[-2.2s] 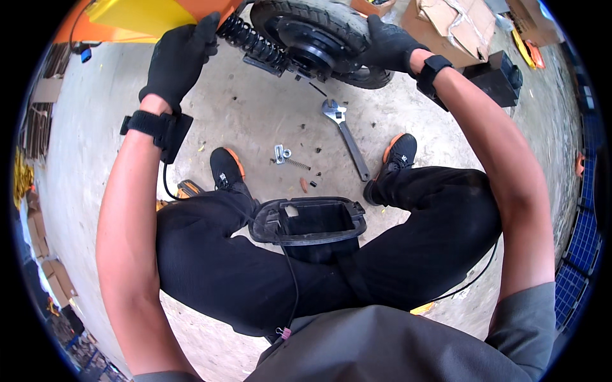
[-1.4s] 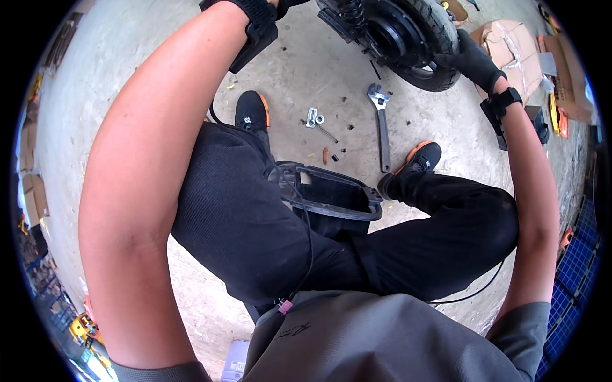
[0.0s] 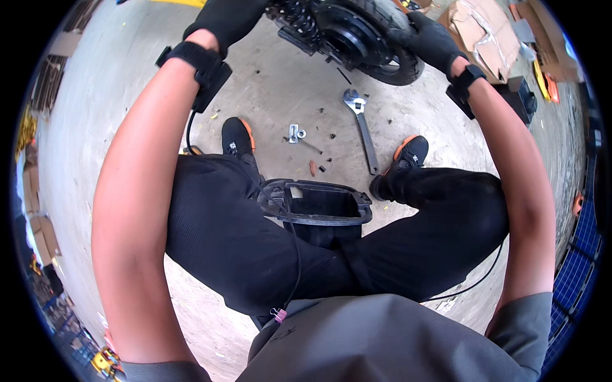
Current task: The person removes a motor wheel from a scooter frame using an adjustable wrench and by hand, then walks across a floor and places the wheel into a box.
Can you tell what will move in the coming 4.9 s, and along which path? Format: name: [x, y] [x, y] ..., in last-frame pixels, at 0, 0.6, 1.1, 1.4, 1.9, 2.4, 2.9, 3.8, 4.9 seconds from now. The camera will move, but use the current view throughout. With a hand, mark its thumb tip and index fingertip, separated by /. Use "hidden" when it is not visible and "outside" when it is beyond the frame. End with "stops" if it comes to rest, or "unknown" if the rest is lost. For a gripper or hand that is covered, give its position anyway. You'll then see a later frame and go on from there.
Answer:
black scooter motor wheel: [361, 34] [362, 33] [361, 34] [361, 26] [372, 15] [339, 25] [344, 25] stops
left hand: outside/[259, 7] outside/[257, 8] outside/[255, 9] [270, 32]/[259, 38] [310, 69]/[316, 70] [299, 67]/[309, 62] [302, 49]/[318, 49] [316, 70]/[316, 58] [307, 76]/[311, 63]
right hand: [393, 35]/[407, 19] [394, 34]/[408, 18] [389, 31]/[405, 18] [388, 28]/[401, 16] [377, 32]/[390, 9] [380, 30]/[398, 9] [379, 34]/[397, 11] [383, 31]/[402, 7] [383, 29]/[402, 5]

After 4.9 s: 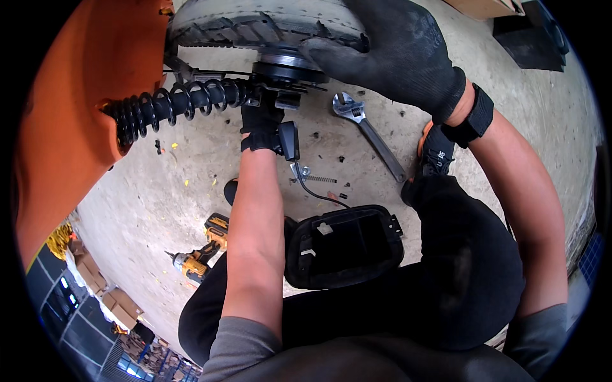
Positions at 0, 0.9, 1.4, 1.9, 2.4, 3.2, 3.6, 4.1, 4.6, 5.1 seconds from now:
black scooter motor wheel: [277, 31] [276, 27] [273, 30] [289, 24] [280, 28] [273, 27] stops
left hand: [278, 97]/[274, 79] [270, 83]/[273, 70] [260, 78]/[277, 66] [267, 108]/[282, 91] [260, 90]/[273, 73] [261, 80]/[272, 67] [252, 78]/[275, 65] [247, 73]/[278, 58] stops
right hand: [313, 49]/outside [317, 49]/outside [315, 51]/outside [322, 18]/outside [321, 20]/outside [320, 24]/outside stops

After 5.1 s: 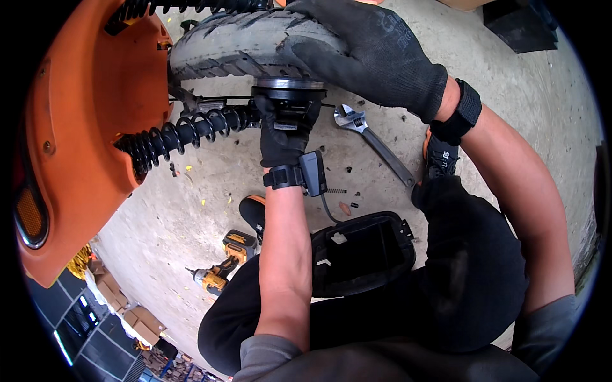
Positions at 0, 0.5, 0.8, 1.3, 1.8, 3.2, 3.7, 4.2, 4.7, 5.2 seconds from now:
black scooter motor wheel: [265, 53] [265, 52] [264, 52] [265, 53] [268, 60] [224, 67] [220, 68] [225, 68] [263, 67] [267, 68]
right hand: [299, 53]/[303, 8] [301, 52]/[302, 13] [300, 53]/[301, 12] [298, 44]/[307, 15] [290, 44]/[311, 22] unknown

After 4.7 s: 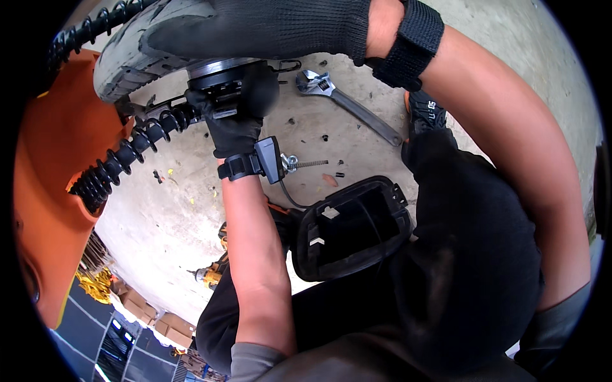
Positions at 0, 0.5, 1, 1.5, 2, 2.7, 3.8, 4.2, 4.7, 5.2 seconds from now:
black scooter motor wheel: [196, 59] [200, 58] [218, 52] [229, 51] [242, 33] [238, 32] [254, 25] [251, 28] [249, 30] [248, 32]
left hand: [184, 95]/[220, 64] [190, 97]/[228, 62] [199, 98]/[217, 74] [207, 102]/[212, 85] [232, 106]/[221, 84] [212, 96]/[199, 83] [199, 100]/[208, 79] [192, 103]/[203, 84] [235, 88]/[216, 81] [232, 92]/[212, 84]
right hand: [162, 45]/outside [163, 46]/[200, 5] [165, 35]/[190, 3] [174, 31]/[173, 2] outside [276, 55]/[269, 56] [273, 53]/[265, 59] [268, 69]/[262, 64] [268, 58]/[261, 60] [266, 61]/[265, 66]

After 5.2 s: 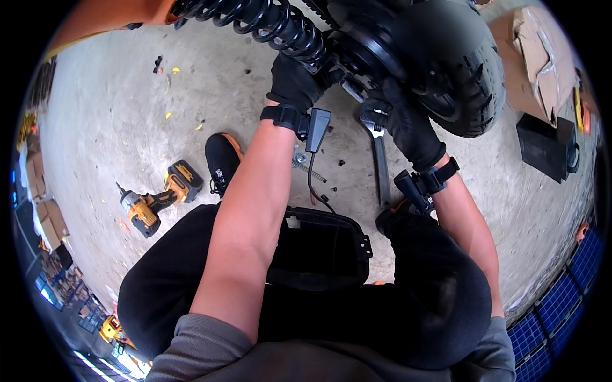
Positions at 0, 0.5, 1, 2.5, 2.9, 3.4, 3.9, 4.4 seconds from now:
black scooter motor wheel: [411, 57] [409, 52] [407, 50] [402, 37] stops
left hand: [331, 67]/[331, 46] [331, 72]/[326, 48] [327, 68]/[326, 40] [293, 115]/[298, 80] [284, 120]/[296, 79] [283, 147]/[300, 102] [418, 228]/[409, 201] [483, 247]/[508, 209]
right hand: [393, 85]/[378, 81] [395, 80]/[373, 78] [396, 82]/[378, 74] [545, 222]/[556, 194] [497, 284]/[503, 263] outside/[489, 371] [565, 277]/[558, 244] [549, 253]/[545, 227]

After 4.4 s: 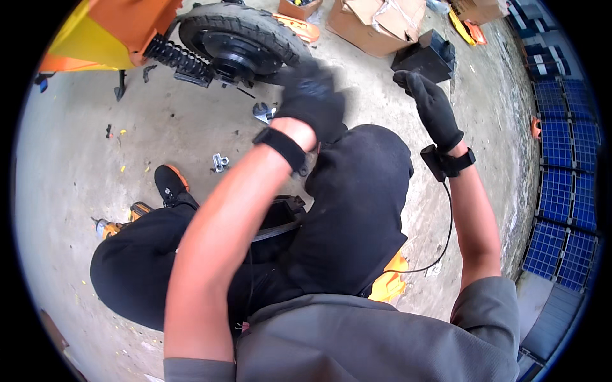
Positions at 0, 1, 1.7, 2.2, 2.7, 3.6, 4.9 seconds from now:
left hand: [329, 99]/[322, 68] [179, 101]/[181, 83] [161, 117]/[159, 103] [141, 131]/[138, 120] [146, 128]/[143, 117] stops
right hand: [407, 75]/[396, 72] [378, 54]/[364, 34] outside [340, 75]/[341, 67] [316, 86]/[313, 78] [305, 95]/[303, 85] [304, 94]/[304, 89]

